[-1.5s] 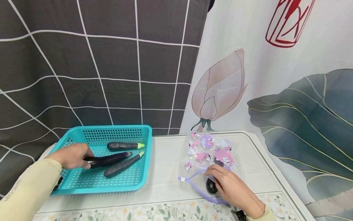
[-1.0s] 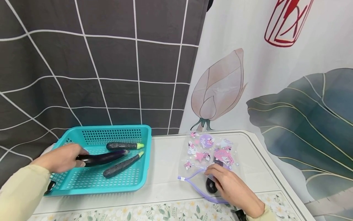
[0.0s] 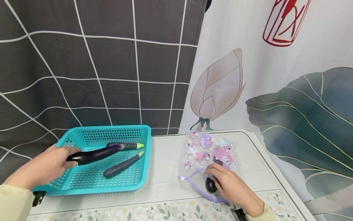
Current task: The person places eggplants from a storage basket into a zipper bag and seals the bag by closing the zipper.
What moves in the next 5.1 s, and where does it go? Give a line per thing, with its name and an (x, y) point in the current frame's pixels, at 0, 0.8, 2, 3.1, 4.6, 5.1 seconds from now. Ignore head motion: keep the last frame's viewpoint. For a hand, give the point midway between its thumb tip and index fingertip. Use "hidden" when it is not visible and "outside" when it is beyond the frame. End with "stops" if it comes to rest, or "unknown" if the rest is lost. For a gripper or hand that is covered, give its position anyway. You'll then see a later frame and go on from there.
glossy purple eggplant: (95, 156) (102, 155) (129, 173) (157, 188) (183, 192) (186, 188)
left hand: (79, 159) (86, 161) (114, 180) (143, 195) (174, 202) (179, 198)

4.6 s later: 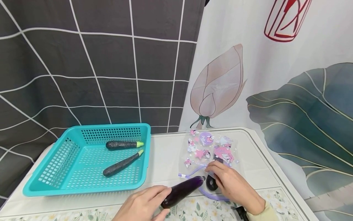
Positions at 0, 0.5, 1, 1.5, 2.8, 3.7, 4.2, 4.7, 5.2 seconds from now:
glossy purple eggplant: (183, 191) (186, 187) (190, 184) (194, 182) (200, 177) (206, 174) stops
left hand: (174, 201) (179, 197) (183, 195) (186, 194) (193, 189) (198, 187) (199, 184) (199, 185) (197, 191)

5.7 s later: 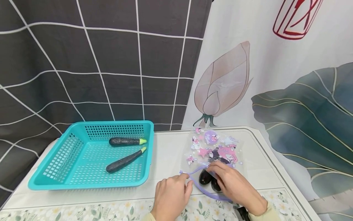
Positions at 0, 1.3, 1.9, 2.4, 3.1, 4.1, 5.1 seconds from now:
left hand: (192, 181) (125, 151) (111, 148) (113, 149) (115, 155) (115, 168) (117, 169)

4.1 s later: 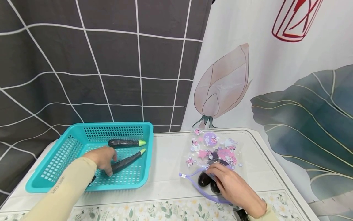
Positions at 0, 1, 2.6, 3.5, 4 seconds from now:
dark eggplant with green stem: (124, 163) (125, 163) hidden (128, 151) (133, 151)

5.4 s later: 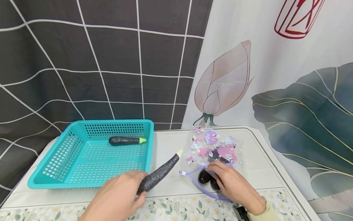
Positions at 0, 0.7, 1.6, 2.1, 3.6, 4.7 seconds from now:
dark eggplant with green stem: (158, 175) (171, 189) (180, 190) (185, 185) (199, 175) (202, 171)
left hand: (147, 187) (158, 203) (169, 207) (175, 203) (189, 190) (196, 187)

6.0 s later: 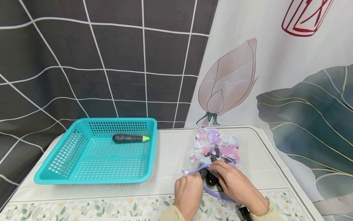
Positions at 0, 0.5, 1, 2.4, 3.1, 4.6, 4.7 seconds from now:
left hand: (198, 182) (196, 183) (198, 182) (144, 152) (120, 144) (116, 141) (117, 141)

